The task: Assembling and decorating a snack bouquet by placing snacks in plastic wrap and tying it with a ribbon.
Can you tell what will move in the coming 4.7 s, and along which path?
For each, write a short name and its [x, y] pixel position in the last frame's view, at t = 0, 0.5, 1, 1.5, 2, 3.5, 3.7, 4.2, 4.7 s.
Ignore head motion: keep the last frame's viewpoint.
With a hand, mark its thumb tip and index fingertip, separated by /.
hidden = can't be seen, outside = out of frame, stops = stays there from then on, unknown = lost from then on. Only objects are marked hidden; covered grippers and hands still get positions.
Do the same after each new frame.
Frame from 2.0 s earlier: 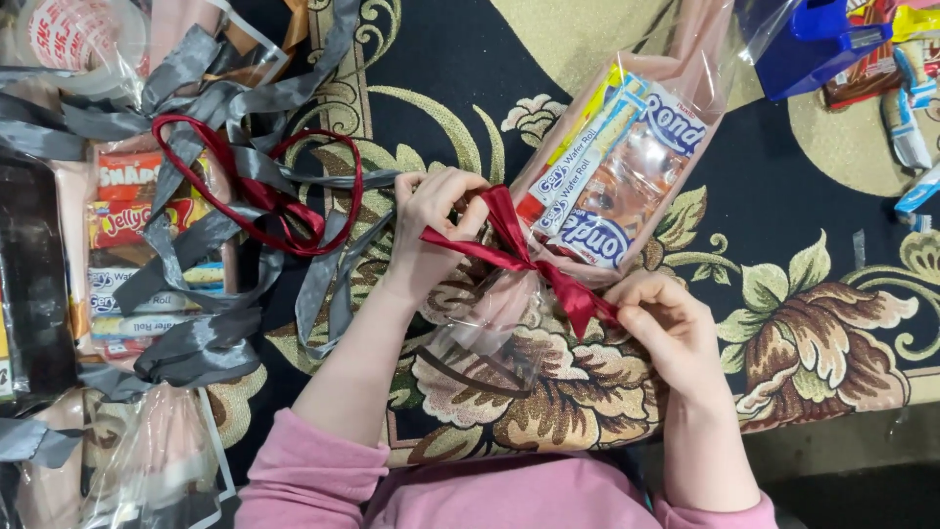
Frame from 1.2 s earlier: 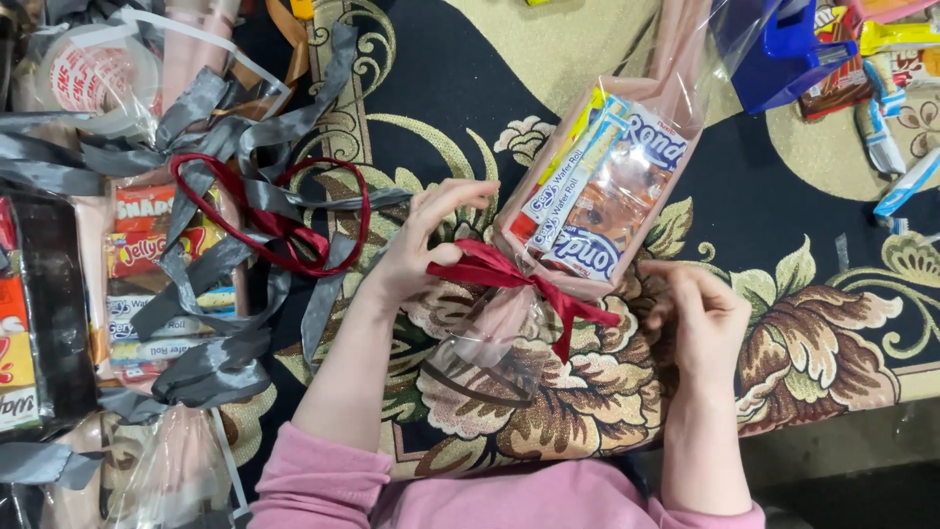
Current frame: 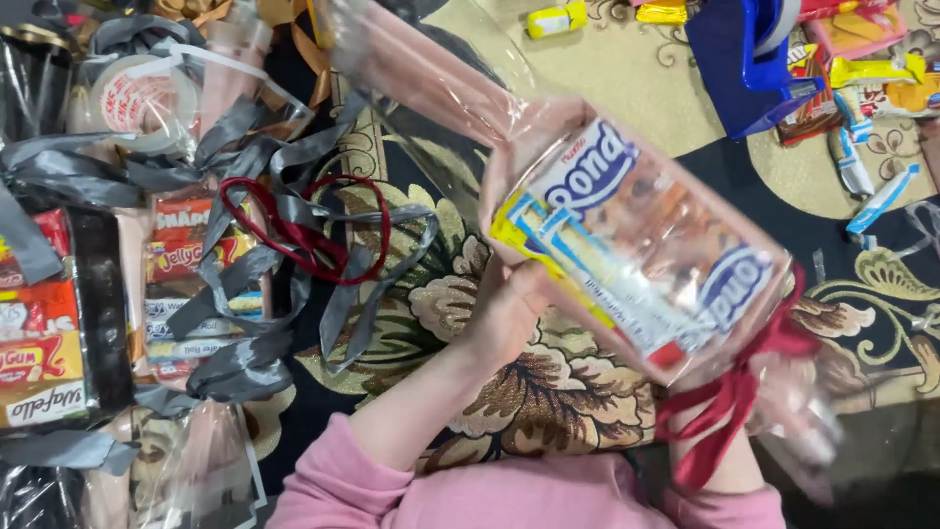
pink snack bouquet in clear wrap: [639, 250] [657, 198] [597, 200] stops
red satin ribbon: [304, 238] [304, 238] [304, 238] [302, 200] [326, 178] [696, 144] [668, 139] [504, 218] [461, 237]
red satin ribbon bow: [737, 379] [760, 82] [649, 93] [634, 101] stops
grey satin ribbon: [394, 264] [394, 264] [394, 264] [394, 264] [377, 242] [336, 180] [337, 198] [365, 199] [365, 199]
left hand: [540, 277]/[554, 221] [534, 318]/[555, 306] [333, 225]/[335, 211] [328, 245]/[328, 233] [323, 201]/[327, 195] [237, 168]/[241, 171] [241, 200]/[199, 131] [380, 176]/[390, 178] [448, 249]/[462, 224]
right hand: [735, 268]/[667, 237] [742, 206]/[706, 140] [664, 160]/[658, 156] [678, 169]/[701, 150] [681, 175]/[686, 158] [826, 175]/[788, 177] [746, 183]/[721, 185] [641, 265]/[624, 262] [652, 201]/[675, 199]

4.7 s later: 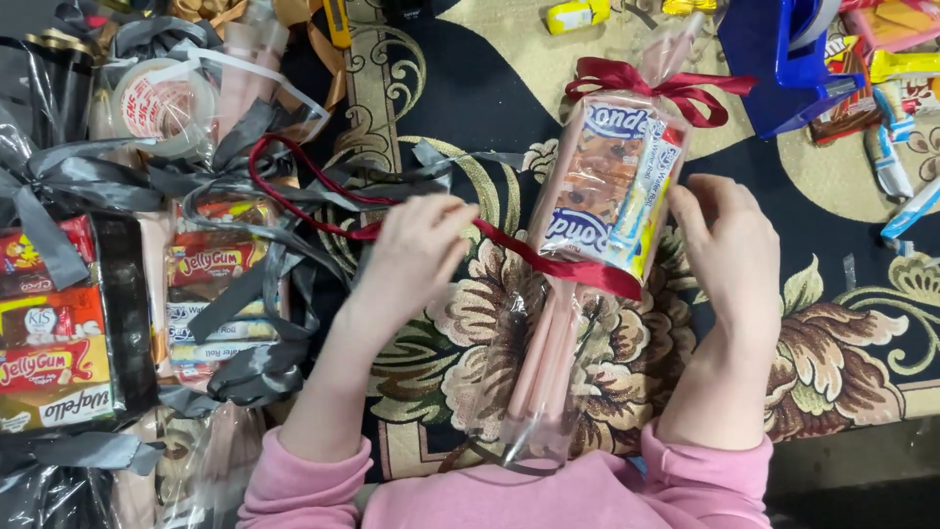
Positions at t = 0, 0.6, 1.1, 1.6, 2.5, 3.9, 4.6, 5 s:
pink snack bouquet in clear wrap: [609, 191] [617, 171] [635, 168] [602, 175] [597, 169] stops
red satin ribbon: [477, 228] [405, 204] [454, 195] [459, 193] [468, 174] [508, 232] [469, 213] [469, 213]
red satin ribbon bow: [655, 90] [649, 65] [686, 70] [654, 80] [650, 72] [650, 72] [650, 72] [644, 65]
left hand: [465, 239]/[479, 214] [504, 258]/[500, 212] [629, 347]/[645, 294] [491, 489]/[528, 480] [518, 240]/[521, 196] [479, 242]/[475, 222] [525, 285]/[514, 233] [511, 322]/[519, 274]
right hand: [673, 189]/[696, 188] [677, 169]/[682, 172] [699, 180]/[692, 182] [655, 186]/[659, 186] [604, 262]/[621, 260] [688, 271]/[681, 256] [673, 231]/[674, 212] [667, 129]/[657, 142]

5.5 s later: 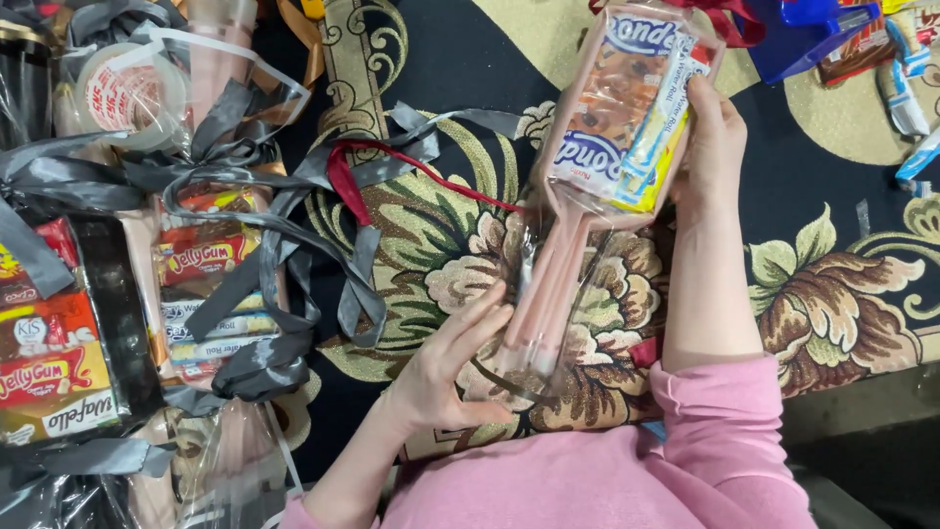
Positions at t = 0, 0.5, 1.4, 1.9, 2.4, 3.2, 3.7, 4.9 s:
pink snack bouquet in clear wrap: [623, 121] [644, 114] [625, 127] [639, 118] stops
red satin ribbon: [448, 185] [448, 185] [448, 185] [445, 182] [548, 202] [745, 216] [819, 145] [726, 212]
red satin ribbon bow: [698, 10] [752, 27] [739, 31] [684, 4] stops
left hand: [517, 419]/[507, 310] [500, 380]/[507, 350] [465, 246]/[464, 230] [514, 192]/[514, 191] [510, 184]/[509, 183] [670, 223]/[722, 179] [686, 211]/[731, 155] [673, 229]/[716, 199]
right hand: [703, 88]/[689, 90] [722, 81]/[701, 85] [690, 78]/[678, 82] [650, 240]/[654, 229] [690, 252]/[687, 245] [689, 208]/[674, 163] [708, 190]/[692, 154] [724, 206]/[700, 171]

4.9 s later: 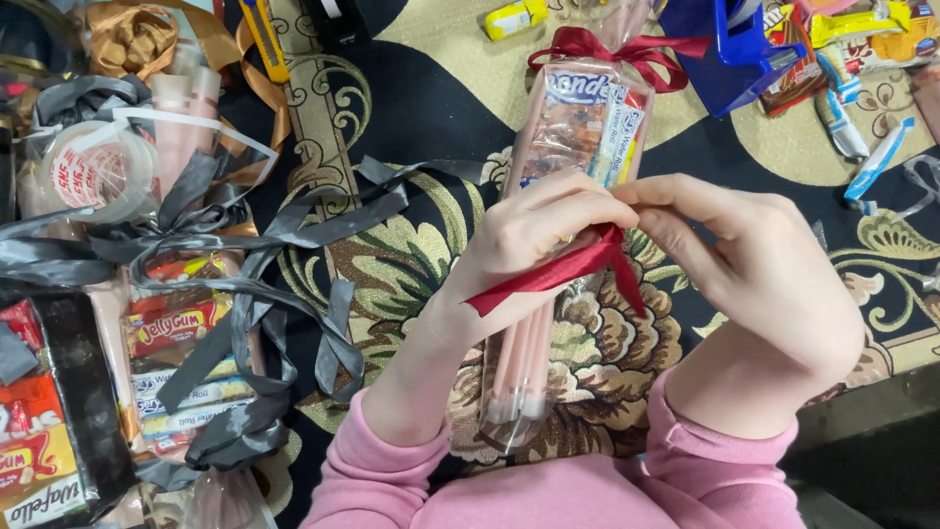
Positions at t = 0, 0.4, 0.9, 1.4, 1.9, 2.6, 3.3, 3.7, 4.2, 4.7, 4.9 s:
red satin ribbon: [602, 250] [597, 259] [559, 233] [530, 246] [528, 251] [533, 250] [532, 253] [526, 255] [527, 257] [533, 255] [537, 257]
left hand: [603, 255]/[635, 226] [615, 242]/[635, 213] [544, 237]/[554, 221] [437, 226]/[459, 234] [460, 234]/[474, 235] [476, 251]/[480, 244] [469, 260]/[492, 244] [465, 246]/[493, 248] [463, 245]/[477, 257] [438, 247]/[443, 251] [459, 253]/[452, 267]
right hand: [653, 228]/[628, 197] [636, 234]/[613, 211] [667, 257]/[673, 252] [658, 229]/[666, 235] [632, 233]/[618, 234] [611, 258]/[609, 254] [596, 282]/[576, 261] [600, 268]/[578, 263] [602, 270]/[591, 267] [663, 264]/[659, 259] [676, 269]/[689, 272]

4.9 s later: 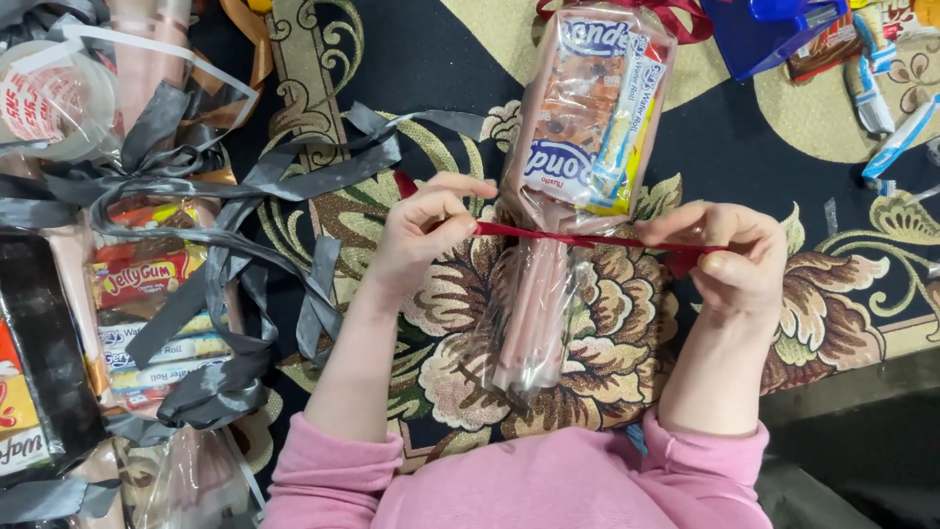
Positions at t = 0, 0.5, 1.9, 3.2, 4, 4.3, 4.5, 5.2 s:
red satin ribbon: [561, 238] [559, 243] [557, 243] [561, 239] [557, 236] [562, 233] [572, 232] [591, 200]
left hand: [473, 225]/[465, 241] [513, 232]/[513, 220] [504, 239]/[508, 243] [477, 221]/[476, 232] [474, 227]/[474, 232] [463, 247]/[461, 254] [505, 266]/[507, 265] [577, 216]/[587, 198]
right hand: [708, 260]/[720, 265] [632, 247]/[622, 243] [635, 265]/[615, 257] [684, 266]/[667, 266] [679, 250]/[669, 244] [686, 235]/[676, 229] [677, 254]/[669, 248] [610, 214]/[606, 201]

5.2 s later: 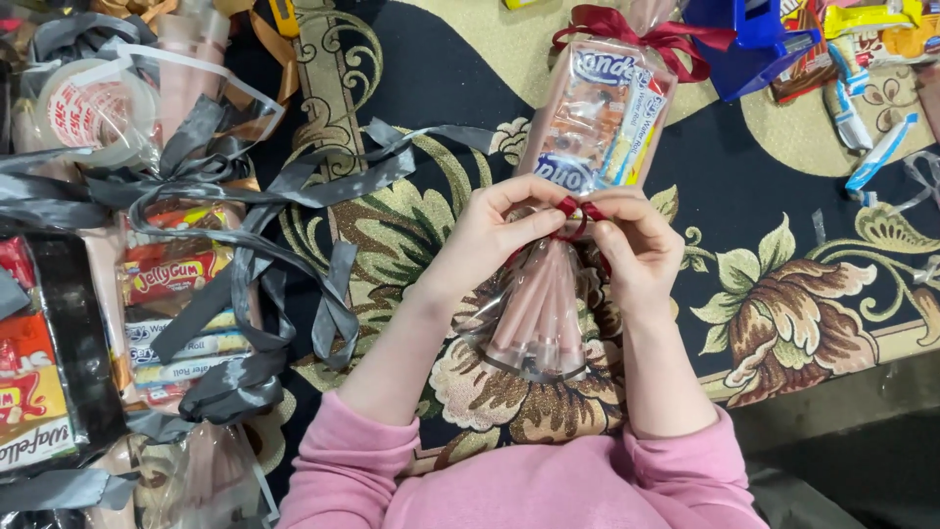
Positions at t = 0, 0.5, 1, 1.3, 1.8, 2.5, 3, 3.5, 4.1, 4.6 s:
red satin ribbon: [577, 213] [574, 211] [561, 216] [559, 217] [558, 218] [546, 221] [550, 224] [569, 229] [578, 238] [575, 246]
left hand: [564, 227]/[573, 211] [566, 216]/[571, 203] [573, 230]/[581, 206] [564, 214]/[575, 210] [565, 216]/[574, 216] [563, 215]/[569, 207] [569, 233]/[575, 228] [564, 227]/[576, 223] [541, 232]/[548, 223] [518, 231]/[524, 229]
right hand: [595, 226]/[591, 214] [585, 219]/[583, 208] [570, 218]/[578, 208] [570, 218]/[585, 184] [566, 213]/[579, 207] [562, 238]/[558, 228] [564, 228]/[573, 202] [578, 225]/[577, 220] [619, 238]/[621, 243] [639, 253]/[641, 245]

